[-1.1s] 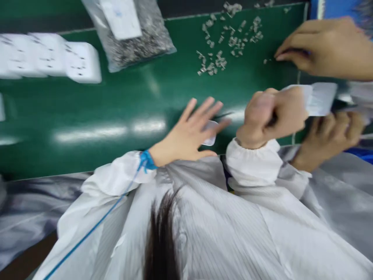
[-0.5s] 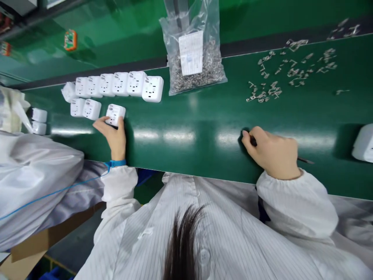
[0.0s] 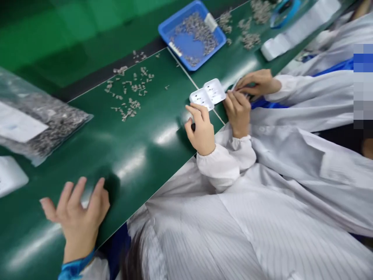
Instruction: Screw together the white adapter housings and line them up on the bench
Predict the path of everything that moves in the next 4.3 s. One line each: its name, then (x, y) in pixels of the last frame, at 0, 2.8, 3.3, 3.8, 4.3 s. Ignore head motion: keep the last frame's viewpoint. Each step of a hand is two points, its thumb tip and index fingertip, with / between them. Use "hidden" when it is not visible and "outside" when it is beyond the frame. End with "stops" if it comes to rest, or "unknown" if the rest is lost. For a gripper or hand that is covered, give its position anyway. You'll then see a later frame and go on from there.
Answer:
black-handled screwdriver: (193, 126) (124, 178) (155, 151) (156, 170) hidden
white adapter housing: (201, 100) (135, 176) (81, 198) hidden hidden
white adapter housing: (214, 91) (214, 91) (214, 91) (214, 91) (199, 106)
left hand: (109, 198)/(108, 184) (154, 167)/(138, 145) (125, 181)/(108, 181) unknown
right hand: (191, 119)/(186, 107) (116, 163)/(141, 160) (134, 149)/(152, 154) (137, 161)/(156, 166) (193, 109)/(194, 121)

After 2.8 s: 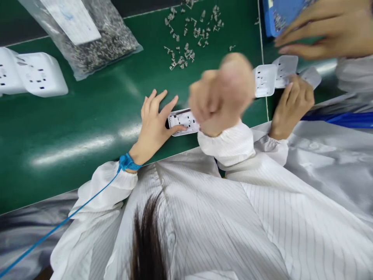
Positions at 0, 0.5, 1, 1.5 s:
black-handled screwdriver: (189, 110) (211, 105) (203, 126) hidden
white adapter housing: (184, 122) (141, 112) hidden hidden
left hand: (187, 128)/(178, 99) (159, 128)/(149, 118) unknown
right hand: (228, 68)/(205, 103) (193, 91)/(201, 110) (189, 108)/(201, 124) (259, 80)/(252, 96)

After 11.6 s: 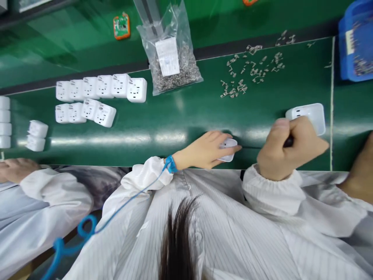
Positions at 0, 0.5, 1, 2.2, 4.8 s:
black-handled screwdriver: (280, 143) (236, 152) hidden (232, 130) (262, 140)
white adapter housing: (227, 149) (117, 113) (129, 110) stops
white adapter housing: (307, 119) (307, 119) (291, 122) (222, 145) (127, 111)
left hand: (225, 157)/(237, 145) (133, 123)/(113, 115) (202, 144)/(204, 122) (221, 144)/(224, 133) (180, 135)/(178, 113)
right hand: (277, 122)/(273, 141) (231, 142)/(232, 149) outside outside/(365, 138) (256, 126)/(254, 135)

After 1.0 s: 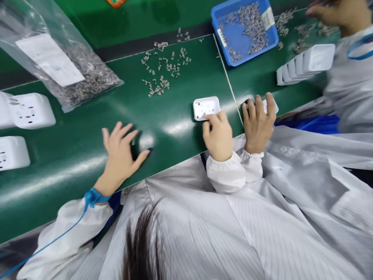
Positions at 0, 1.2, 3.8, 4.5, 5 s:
black-handled screwdriver: hidden (175, 125) (189, 130) (190, 131) (195, 131)
white adapter housing: (206, 108) (166, 144) (22, 146) stops
white adapter housing: hidden hidden (271, 95) (271, 95) (213, 117)
left hand: (147, 151)/(136, 130) (163, 144)/(163, 132) (120, 150)/(101, 129) (125, 135)/(118, 119) (154, 145)/(154, 128)
right hand: (265, 110)/(257, 98) (261, 116)/(247, 107) (178, 120)/(183, 127) (178, 118)/(175, 109) unknown

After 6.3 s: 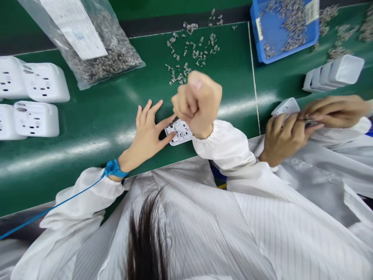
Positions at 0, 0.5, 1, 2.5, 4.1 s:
black-handled screwdriver: (177, 118) (203, 122) (220, 124) (191, 131) (205, 123)
white adapter housing: (180, 131) (174, 135) (179, 136) (66, 115) (60, 117)
left hand: (176, 133)/(174, 120) (176, 134)/(174, 120) (185, 145)/(192, 129) (88, 122)/(54, 117) (163, 122)/(163, 92)
right hand: (190, 76)/(189, 101) (161, 103)/(168, 120) (307, 127)/(259, 113) (160, 138)/(169, 140) (202, 114)/(196, 109)

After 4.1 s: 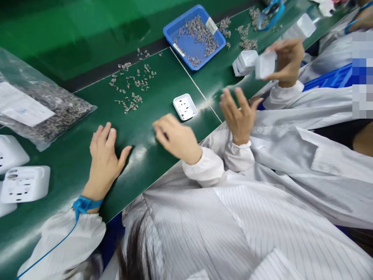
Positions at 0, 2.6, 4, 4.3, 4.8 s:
black-handled screwdriver: (164, 136) (146, 148) (156, 144) (195, 117) (161, 159)
white adapter housing: (185, 107) (141, 155) (10, 196) stops
white adapter housing: hidden hidden (184, 99) (187, 97) (145, 152)
left hand: (131, 149)/(115, 127) (148, 161)/(148, 155) (127, 168)/(129, 161) (138, 164)/(143, 157) (151, 156)/(144, 139)
right hand: (156, 131)/(154, 128) (167, 146)/(162, 153) (135, 158)/(146, 157) (189, 109)/(184, 100) (150, 157)/(144, 155)

